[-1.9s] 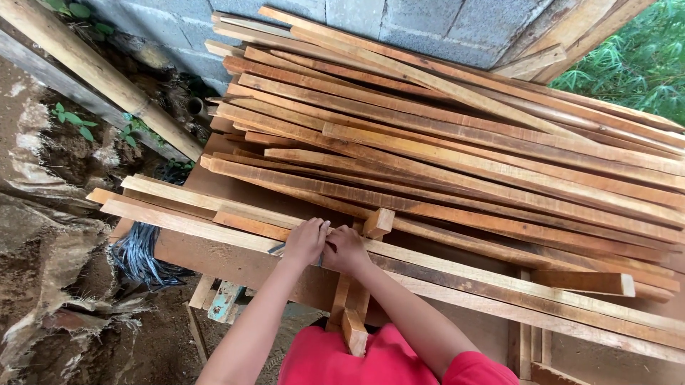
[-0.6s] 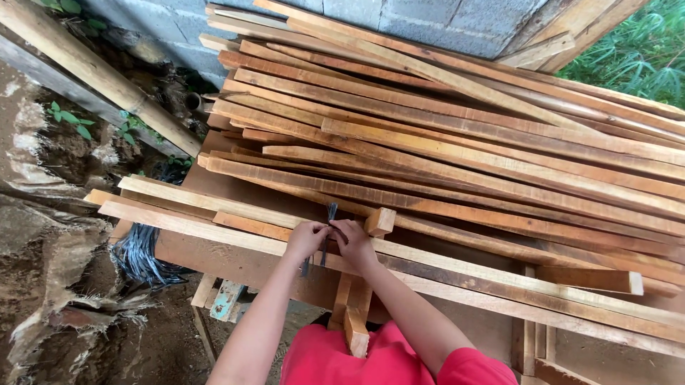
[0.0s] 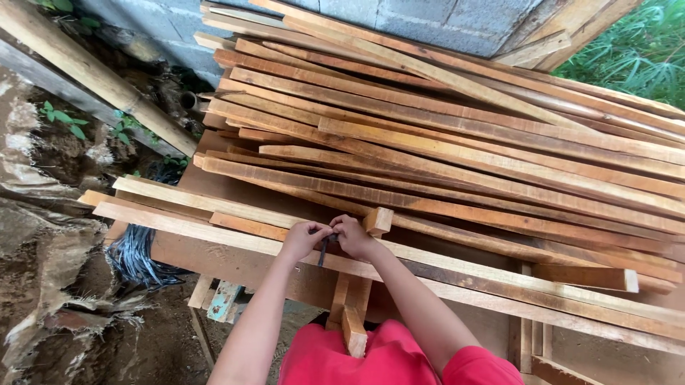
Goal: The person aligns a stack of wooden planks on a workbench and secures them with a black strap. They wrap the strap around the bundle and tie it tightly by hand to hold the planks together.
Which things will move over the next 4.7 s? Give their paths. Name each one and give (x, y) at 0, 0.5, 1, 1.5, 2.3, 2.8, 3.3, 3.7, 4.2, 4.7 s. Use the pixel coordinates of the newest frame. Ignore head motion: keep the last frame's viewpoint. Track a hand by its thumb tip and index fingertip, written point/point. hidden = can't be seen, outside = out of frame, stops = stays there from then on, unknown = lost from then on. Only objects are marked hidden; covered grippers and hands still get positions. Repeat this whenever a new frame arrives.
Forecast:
black plastic strap: (324, 243) (324, 243) (325, 242) (329, 229) (327, 236) (332, 225) (333, 225) (333, 223) (334, 229) (337, 232)
left hand: (329, 236)/(329, 236) (327, 233)/(326, 235) (326, 231)/(327, 233) (327, 234)/(327, 246) (320, 221)/(328, 226) (325, 228)/(326, 235) (325, 232)/(325, 238) (330, 235)/(327, 238) stops
right hand: (339, 234)/(335, 238) (336, 237)/(335, 238) (332, 233)/(327, 228) (333, 209)/(330, 217) (334, 212)/(330, 221) (334, 209)/(327, 219) (334, 211)/(328, 221) (334, 210)/(328, 219) (336, 213)/(337, 219) (338, 212)/(340, 221)

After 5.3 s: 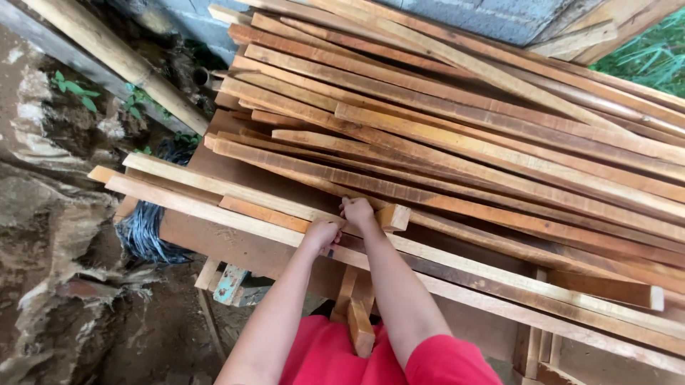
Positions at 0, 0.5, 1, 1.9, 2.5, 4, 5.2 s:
black plastic strap: (337, 233) (341, 231) (343, 226) (340, 233) (345, 230) (346, 220) (345, 222)
right hand: (344, 201)/(340, 214) (344, 213)/(344, 216) (348, 206)/(345, 214) (351, 212)/(352, 216) (352, 212)/(359, 216) (348, 214)/(352, 213) (349, 206)/(345, 214)

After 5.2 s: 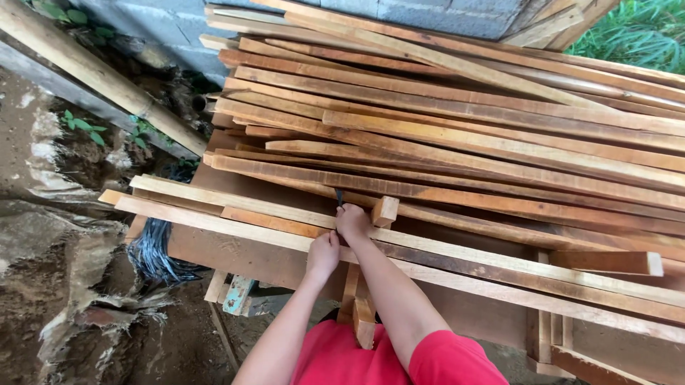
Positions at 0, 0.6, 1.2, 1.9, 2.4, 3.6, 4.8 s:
left hand: (334, 233)/(337, 247) (336, 239)/(338, 255) (337, 238)/(338, 255) (335, 241)/(338, 256) (338, 240)/(341, 255) (335, 220)/(338, 213) (335, 218)/(335, 218)

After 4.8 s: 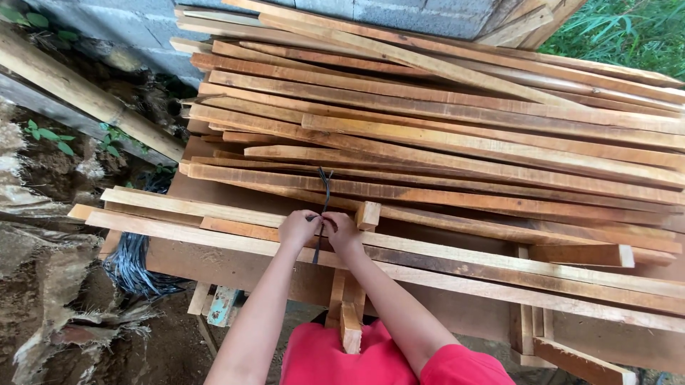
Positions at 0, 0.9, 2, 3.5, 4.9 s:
left hand: (320, 221)/(320, 220) (321, 222)/(319, 220) (320, 217)/(317, 218) (326, 211)/(321, 214) (335, 265)/(327, 242)
right hand: (326, 221)/(323, 215) (324, 225)/(327, 222) (329, 222)/(328, 219) (325, 227)/(333, 233) (341, 263)/(342, 255)

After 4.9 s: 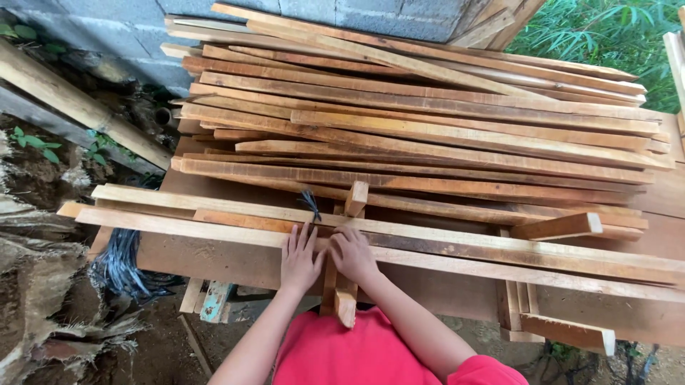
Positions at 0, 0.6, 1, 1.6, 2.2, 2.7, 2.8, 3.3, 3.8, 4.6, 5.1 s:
black plastic strap: hidden hidden hidden hidden hidden hidden hidden (125, 242) (129, 234) (312, 214) (452, 239)
bundle of wooden planks: (364, 240) (367, 237) (365, 238) (341, 236) (358, 234) stops
left hand: (324, 251)/(315, 230) (328, 256)/(314, 229) (328, 256)/(313, 228) (285, 247)/(281, 233) (111, 255)/(113, 248) (103, 243)/(103, 244) (109, 244)/(110, 244) (117, 246)/(123, 243) (131, 248)/(127, 244) (220, 239)/(217, 233) (433, 270)/(430, 248)
right hand: (330, 248)/(331, 240) (340, 267)/(341, 237) (342, 266)/(340, 236) (286, 237)/(285, 227) (129, 251)/(136, 240) (129, 238)/(144, 242) (121, 242)/(129, 243) (118, 240)/(128, 247) (124, 235)/(127, 245) (321, 222)/(316, 228) (449, 251)/(443, 258)

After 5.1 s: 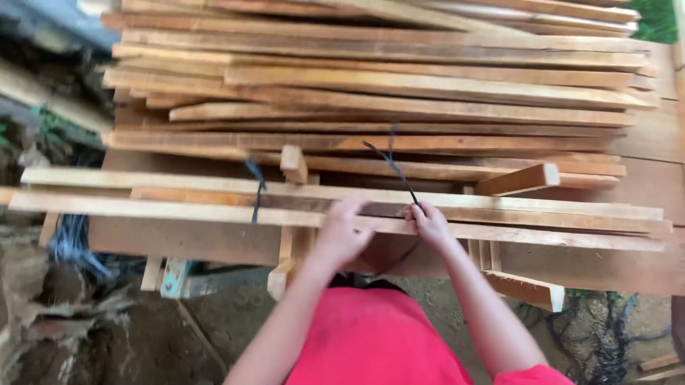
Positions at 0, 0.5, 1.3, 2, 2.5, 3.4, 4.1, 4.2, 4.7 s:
black plastic strap: (411, 195) (430, 190) (430, 186) (428, 177) (466, 192) (500, 215) (424, 214) (385, 236) (419, 247)
bundle of wooden planks: (326, 207) (355, 211) (357, 215) (357, 212) (360, 208) (370, 205) (366, 205) (366, 205) (359, 208)
left hand: (375, 226)/(373, 205) (402, 237)/(407, 186) (400, 239)/(405, 191) (396, 237)/(405, 189) (399, 234)/(406, 187) (431, 238)/(426, 181) (401, 201)/(397, 180) (366, 188)/(363, 174) (410, 189)/(402, 183)
right hand: (407, 207)/(403, 214) (439, 204)/(436, 197) (435, 192)/(435, 191) (440, 194)/(438, 182) (466, 202)/(459, 202) (487, 228)/(468, 227) (441, 240)/(433, 248) (420, 254)/(421, 264) (421, 233)/(418, 238)

